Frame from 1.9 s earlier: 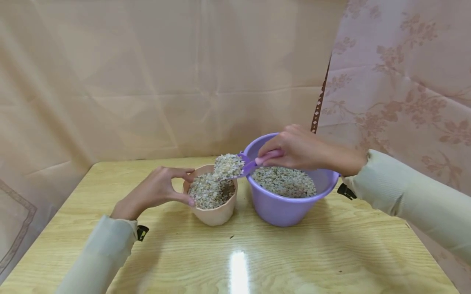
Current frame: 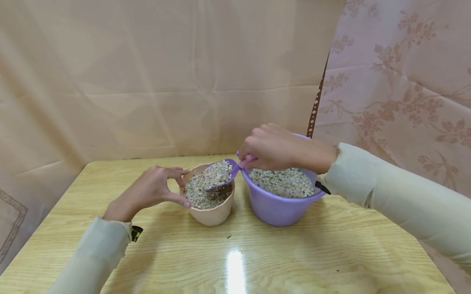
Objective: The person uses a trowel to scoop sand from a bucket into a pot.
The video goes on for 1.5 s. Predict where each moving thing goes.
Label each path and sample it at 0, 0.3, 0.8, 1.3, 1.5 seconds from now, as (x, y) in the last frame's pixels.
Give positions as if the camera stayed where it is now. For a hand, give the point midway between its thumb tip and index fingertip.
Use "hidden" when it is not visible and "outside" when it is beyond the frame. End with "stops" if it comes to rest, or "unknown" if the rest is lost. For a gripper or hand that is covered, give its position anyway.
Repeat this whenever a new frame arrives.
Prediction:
purple trowel with pink handle: (235, 169) (233, 166) (230, 161) (231, 158) (232, 156)
right hand: (246, 169) (243, 163) (248, 154) (253, 148) (251, 149)

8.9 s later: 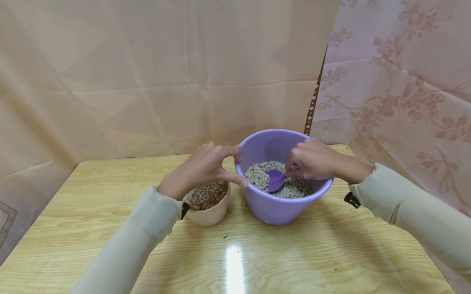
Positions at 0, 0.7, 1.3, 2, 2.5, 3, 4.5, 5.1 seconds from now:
purple trowel with pink handle: (280, 177) (279, 176) (277, 176) (277, 175) (277, 174) (277, 173) (280, 168) (281, 165)
right hand: (288, 177) (286, 175) (285, 175) (285, 174) (284, 173) (286, 171) (292, 167) (294, 163)

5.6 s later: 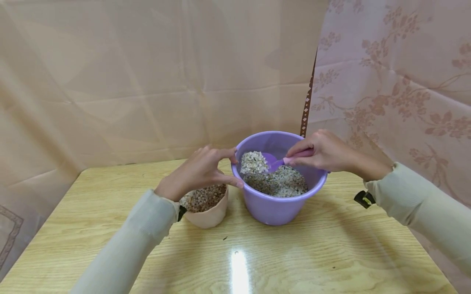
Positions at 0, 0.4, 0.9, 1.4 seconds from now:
purple trowel with pink handle: (276, 163) (278, 161) (280, 156) (276, 152)
right hand: (289, 163) (292, 160) (294, 156) (290, 152)

